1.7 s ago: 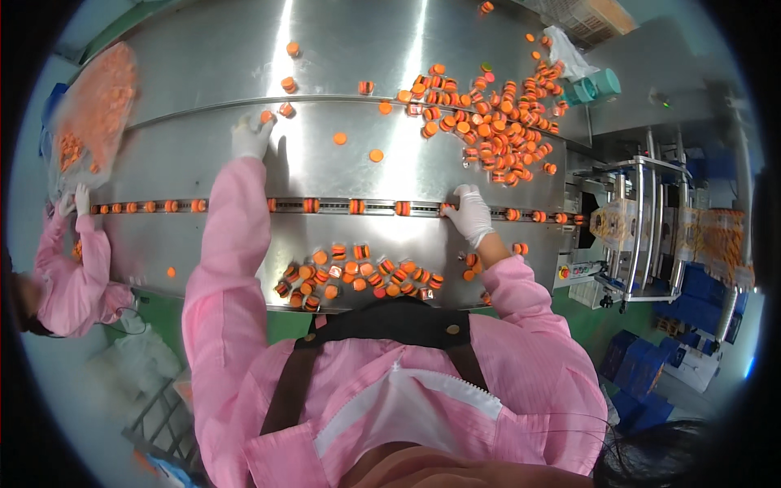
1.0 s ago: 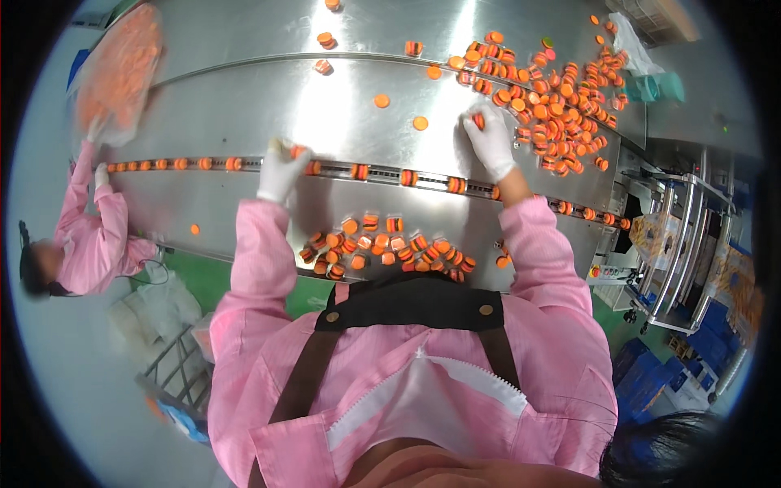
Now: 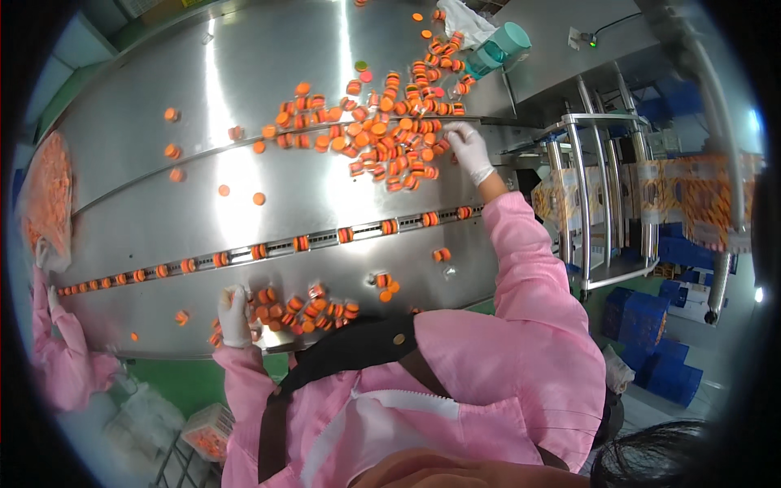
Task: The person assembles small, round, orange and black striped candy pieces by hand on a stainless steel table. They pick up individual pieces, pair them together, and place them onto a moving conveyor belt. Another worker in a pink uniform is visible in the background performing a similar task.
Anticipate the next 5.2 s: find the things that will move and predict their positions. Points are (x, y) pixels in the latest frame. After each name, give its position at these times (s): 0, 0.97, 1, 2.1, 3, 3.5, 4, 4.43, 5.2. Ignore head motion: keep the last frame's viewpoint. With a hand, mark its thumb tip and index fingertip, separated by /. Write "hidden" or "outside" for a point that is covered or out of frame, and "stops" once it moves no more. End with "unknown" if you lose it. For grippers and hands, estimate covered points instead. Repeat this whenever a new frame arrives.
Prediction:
heap of orange striped candies: (384, 132) (383, 137) (383, 136) (376, 138) (331, 143) (326, 151) (344, 150) stops
left hand: (236, 287)/(241, 291) (271, 307)/(275, 308) (272, 307)/(276, 307) (267, 313)/(276, 313) (262, 317)/(269, 315) (259, 317)/(266, 315) (258, 308)/(266, 308) (259, 304)/(266, 304) (259, 322)/(266, 319)
right hand: (449, 135)/(446, 131) (424, 53)/(423, 38) (423, 53)/(423, 35) (385, 62)/(385, 53) (298, 114)/(285, 111) (300, 122)/(289, 122) (432, 32)/(449, 16) (411, 46)/(423, 39) (348, 91)/(350, 76)

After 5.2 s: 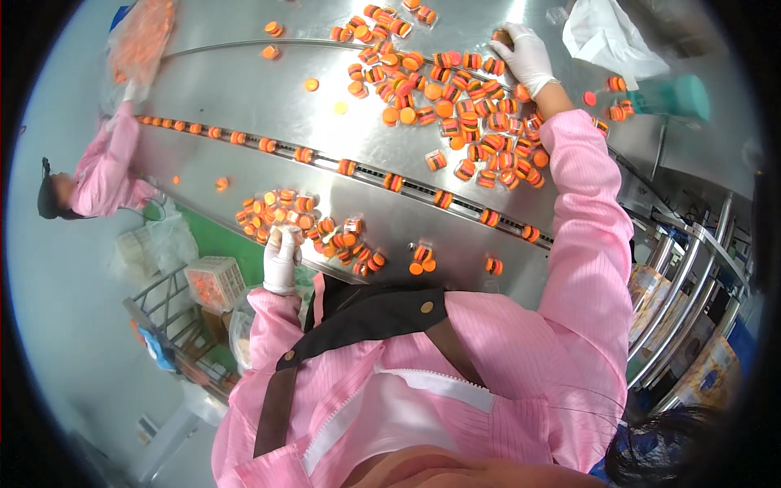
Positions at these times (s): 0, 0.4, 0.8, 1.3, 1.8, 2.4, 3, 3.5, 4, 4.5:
orange striped burger candy: (502, 39) (503, 30) (468, 113) (334, 219) (304, 160) hidden hidden hidden hidden hidden
left hand: (285, 229)/(295, 227) (285, 240)/(298, 234) (350, 204)/(346, 201) (326, 203)/(354, 214) (247, 199)/(261, 202) (232, 214)/(246, 224) (250, 210)/(270, 226) (269, 227)/(278, 217) (325, 219)/(328, 210) (320, 226)/(322, 218)
right hand: (493, 41)/(502, 26) (492, 39)/(505, 18) (459, 128)/(479, 121) (333, 241)/(336, 232) (298, 171)/(296, 158) (326, 142)/(330, 131) (258, 252)/(258, 248) (280, 251)/(271, 243) (579, 143)/(591, 129) (607, 82)/(614, 79)

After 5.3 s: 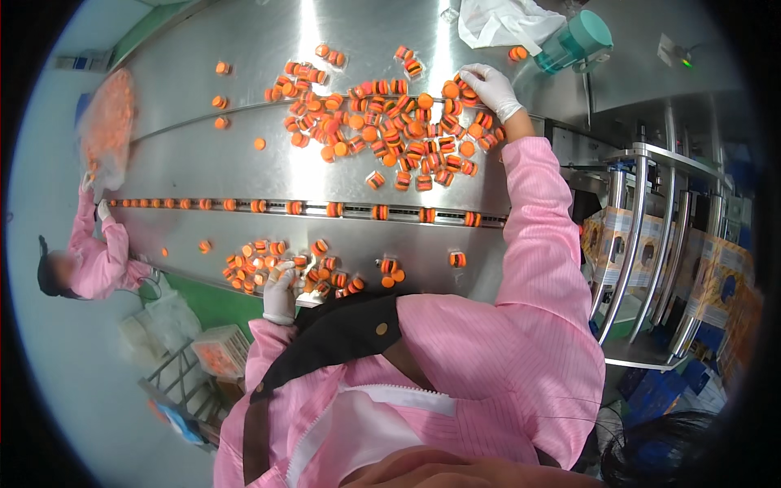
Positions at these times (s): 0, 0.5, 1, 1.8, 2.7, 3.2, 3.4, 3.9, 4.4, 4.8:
orange striped burger candy: hidden hidden hidden hidden (410, 225) (427, 240) (426, 241) hidden hidden hidden
left hand: (288, 270)/(290, 263) (287, 269)/(289, 263) (284, 269)/(286, 262) (273, 265)/(276, 257) (251, 268)/(254, 256) (258, 266)/(263, 260) (253, 262)/(261, 258) (251, 255)/(260, 253) (251, 277)/(259, 273) (259, 273)/(268, 269)
right hand: (462, 75)/(464, 71) (420, 100)/(419, 85) (427, 99)/(432, 79) (382, 183)/(384, 174) (397, 228)/(398, 217) (415, 238)/(419, 232) (416, 242)/(423, 236) (440, 221)/(446, 215) (453, 101)/(467, 101) (448, 108)/(465, 104)

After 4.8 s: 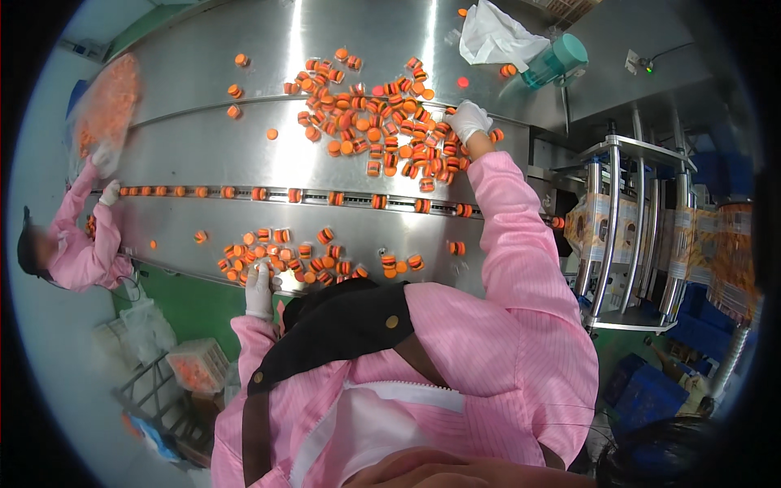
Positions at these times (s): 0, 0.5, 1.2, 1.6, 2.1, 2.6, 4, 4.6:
pink-topped burger candy: hidden hidden hidden hidden hidden (325, 269) (306, 264) hidden
left hand: (260, 263)/(269, 261) (261, 265)/(269, 264) (262, 271)/(268, 267) (267, 266)/(270, 263) (286, 264)/(289, 253) (313, 267)/(328, 255) (311, 269)/(308, 253) (314, 246)/(318, 246)
right hand: (446, 117)/(460, 115) (468, 92)/(475, 86) (458, 98)/(462, 95) (439, 122)/(441, 115) (423, 151)/(418, 145) (326, 279)/(325, 269) (316, 280)/(314, 270) (482, 122)/(484, 112)

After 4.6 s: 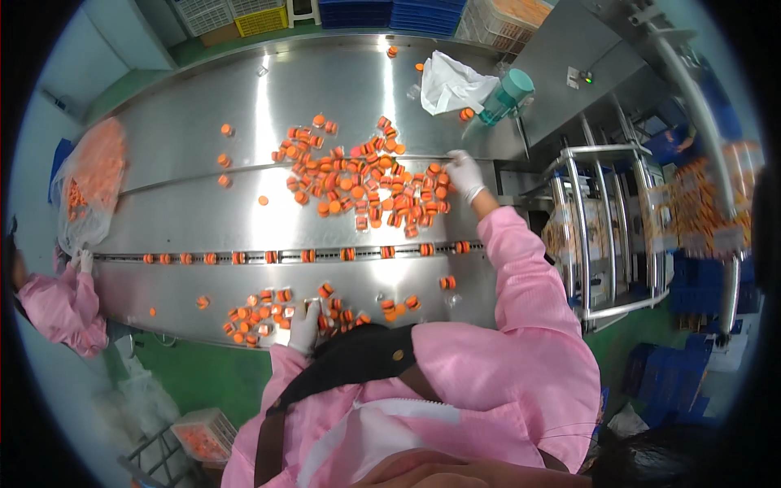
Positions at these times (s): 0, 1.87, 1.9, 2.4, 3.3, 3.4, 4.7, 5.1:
pink-topped burger candy: hidden (315, 317) (313, 315) (281, 309) (266, 257) (275, 258) hidden hidden
left hand: (316, 301)/(319, 301) (308, 314)/(311, 307) (305, 313)/(310, 306) (269, 309)/(280, 299) (261, 256)/(263, 252) (269, 260)/(268, 257) (274, 254)/(270, 255) (315, 226)/(300, 220)
right hand: (446, 163)/(447, 154) (406, 175)/(409, 170) (407, 173)/(410, 169) (419, 139)/(422, 121) (402, 211)/(410, 197) (402, 207)/(415, 200) (361, 250)/(362, 242) (351, 263)/(348, 256)

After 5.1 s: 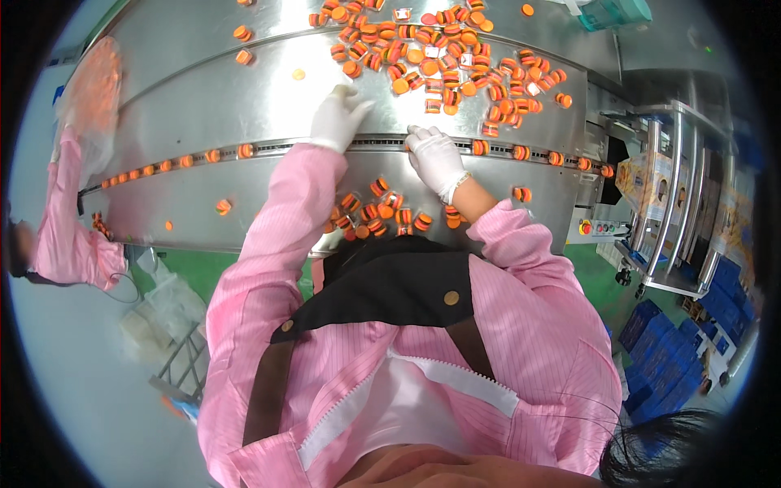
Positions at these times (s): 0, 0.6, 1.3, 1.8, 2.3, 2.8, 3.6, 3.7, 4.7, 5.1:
orange striped burger candy: hidden (356, 89) (401, 143) (401, 143) hidden hidden hidden hidden hidden hidden
orange striped burger candy: hidden hidden (440, 156) (441, 170) (426, 175) (427, 179) (432, 165) stops
orange striped burger candy: hidden hidden hidden (433, 92) (406, 88) (373, 141) (236, 262) (238, 263) (195, 206) (243, 190)
orange striped burger candy: hidden hidden hidden hidden hidden hidden hidden hidden (243, 171) (266, 156)
left hand: (374, 105)/(352, 96) (358, 88)/(356, 84) (419, 100)/(391, 82) (422, 91)/(408, 88) (397, 109)/(391, 104) (319, 157)/(307, 140) (297, 194)/(288, 169) (296, 193)/(284, 167) (236, 148)/(237, 139) (265, 129)/(265, 131)
right hand: (415, 153)/(412, 145) (430, 108)/(428, 106) (441, 164)/(432, 151) (439, 177)/(434, 165) (423, 182)/(418, 169) (423, 186)/(424, 177) (426, 174)/(426, 164) stops

